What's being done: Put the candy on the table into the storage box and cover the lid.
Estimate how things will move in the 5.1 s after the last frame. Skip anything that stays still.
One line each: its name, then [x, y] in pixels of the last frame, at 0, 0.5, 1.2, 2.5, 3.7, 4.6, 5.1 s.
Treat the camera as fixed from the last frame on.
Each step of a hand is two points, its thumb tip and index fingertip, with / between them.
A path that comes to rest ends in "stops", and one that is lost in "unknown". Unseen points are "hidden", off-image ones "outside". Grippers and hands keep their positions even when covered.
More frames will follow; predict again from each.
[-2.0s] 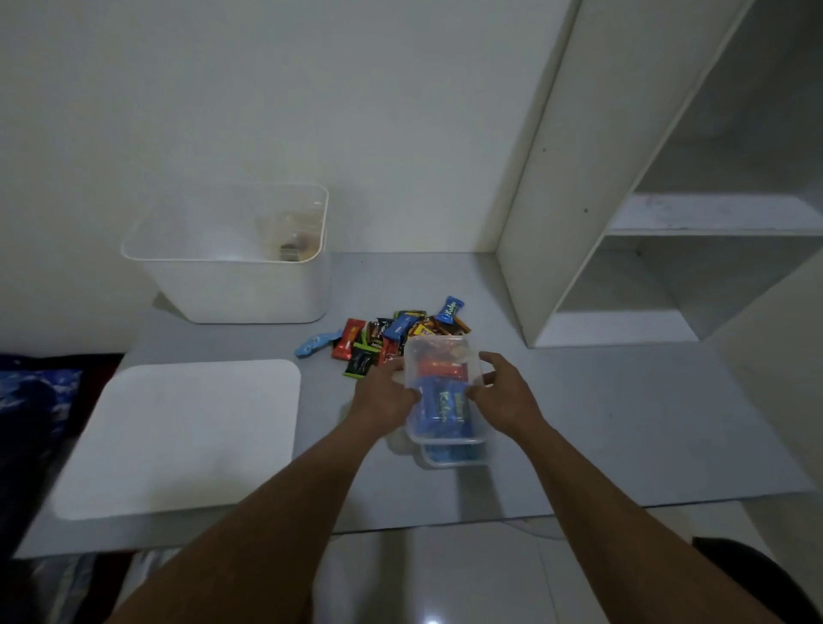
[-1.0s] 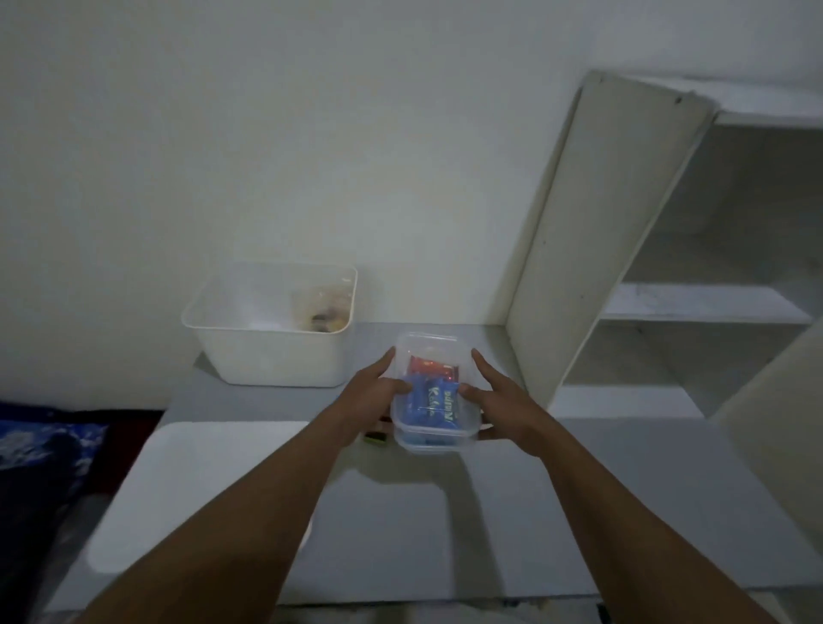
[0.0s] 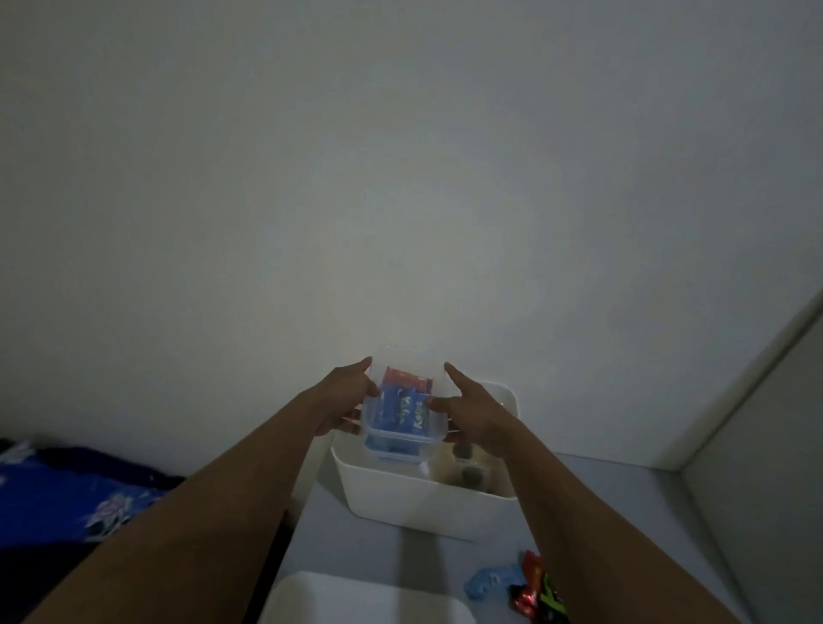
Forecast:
clear plastic container with red and blue snacks: [405, 404] [395, 423] [393, 449] [410, 453] stops
clear plastic container with blue snacks: [399, 450] [384, 459] hidden hidden hidden hidden hidden
handful of red, blue and black-green candies: [525, 589] [525, 589] [525, 589] [522, 574] [539, 507] [434, 390] [472, 447]
handful of candies with blue wrapper: [643, 566] [643, 566] [643, 566] [639, 562] [614, 510] [454, 469] [479, 483]
left hand: [376, 391]/[372, 359] [371, 405]/[369, 382] [386, 433]/[379, 414] [578, 598]/[548, 553] [604, 540]/[586, 532] [446, 381]/[436, 382] [485, 420]/[480, 424]
right hand: [424, 398]/[439, 367] [408, 421]/[429, 391] [408, 434]/[413, 415] [619, 581]/[633, 581] [620, 523]/[639, 520] [459, 451]/[474, 463] [515, 439]/[515, 418]

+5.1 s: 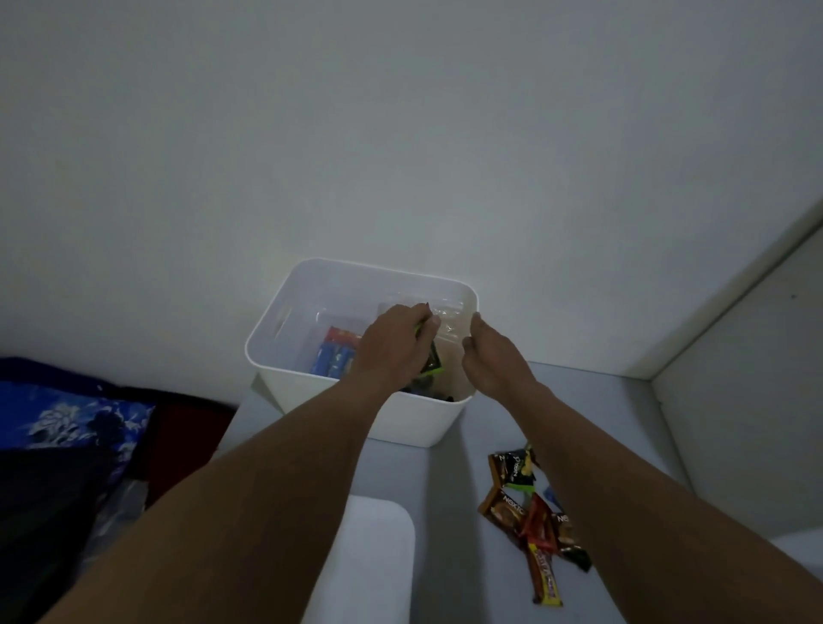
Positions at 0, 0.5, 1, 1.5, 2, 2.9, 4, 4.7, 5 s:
handful of red and yellow candies: [536, 544] [536, 544] [536, 544] [532, 545] [535, 508] [366, 322] [399, 370] stops
handful of brown and blue candies: [563, 525] [563, 525] [579, 529] [574, 520] [594, 472] [416, 336] [381, 357] stops
black and green candy packets: [512, 468] [512, 468] [512, 468] [512, 468] [512, 468] [512, 468] [512, 468] [492, 477] [498, 493]
black and green candy packets: [543, 456] [543, 456] [543, 456] [543, 456] [543, 456] [543, 456] [543, 456] [552, 499] [554, 503]
left hand: [433, 315]/[429, 322] [451, 341]/[434, 328] [536, 495]/[525, 464] [530, 528]/[510, 514] [539, 482]/[524, 476] [345, 298]/[339, 291] [510, 458]/[497, 449] [494, 505]/[498, 495] [501, 523]/[503, 516]
right hand: [470, 339]/[474, 317] [475, 342]/[484, 338] [561, 477]/[570, 448] [567, 515]/[581, 512] [582, 466]/[603, 473] [407, 316]/[422, 331] [534, 404]/[544, 382] [548, 526]/[563, 516] [559, 516]/[569, 505]

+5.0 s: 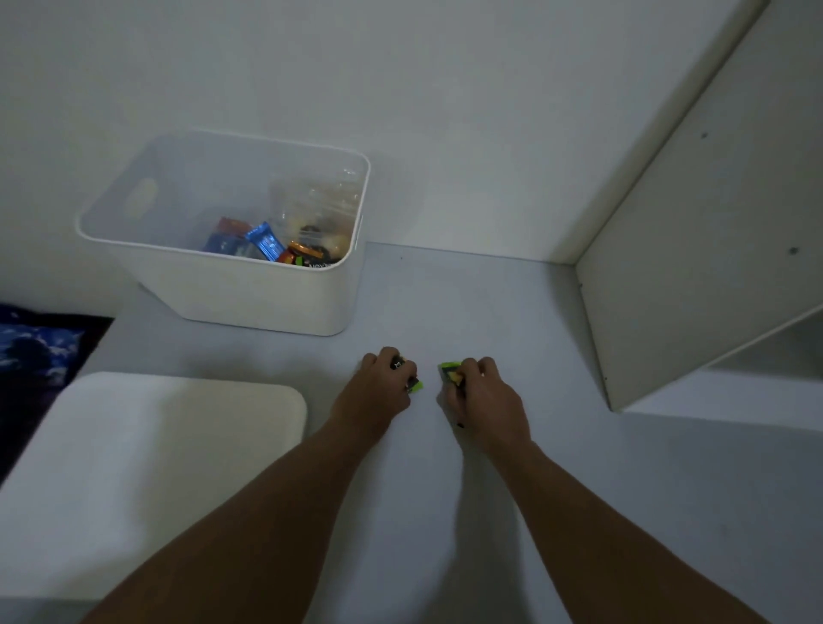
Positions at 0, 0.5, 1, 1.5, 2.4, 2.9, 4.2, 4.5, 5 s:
white storage box lid: [144, 476] [144, 476] [144, 476] [144, 476] [144, 476] [119, 493] [26, 261] [153, 188] [217, 189]
black and green candy packets: [405, 374] [329, 291] [229, 182] [286, 246] [286, 246] [286, 246] hidden hidden hidden
black and green candy packets: [454, 377] [385, 206] [285, 234] [303, 251] [303, 251] [303, 251] hidden hidden hidden
left hand: [392, 395]/[399, 390] [299, 234]/[301, 210] [213, 187]/[216, 160] [267, 202]/[258, 185] [29, 432]/[23, 390] [42, 495]/[13, 463] outside [47, 155]/[27, 137] [137, 169]/[119, 165]
right hand: [453, 386]/[466, 377] [377, 204]/[398, 207] [296, 173]/[315, 182] [322, 208]/[349, 215] [175, 421]/[241, 397] [204, 500]/[271, 465] [178, 269]/[280, 262] [263, 192]/[334, 205] [305, 189]/[353, 198]

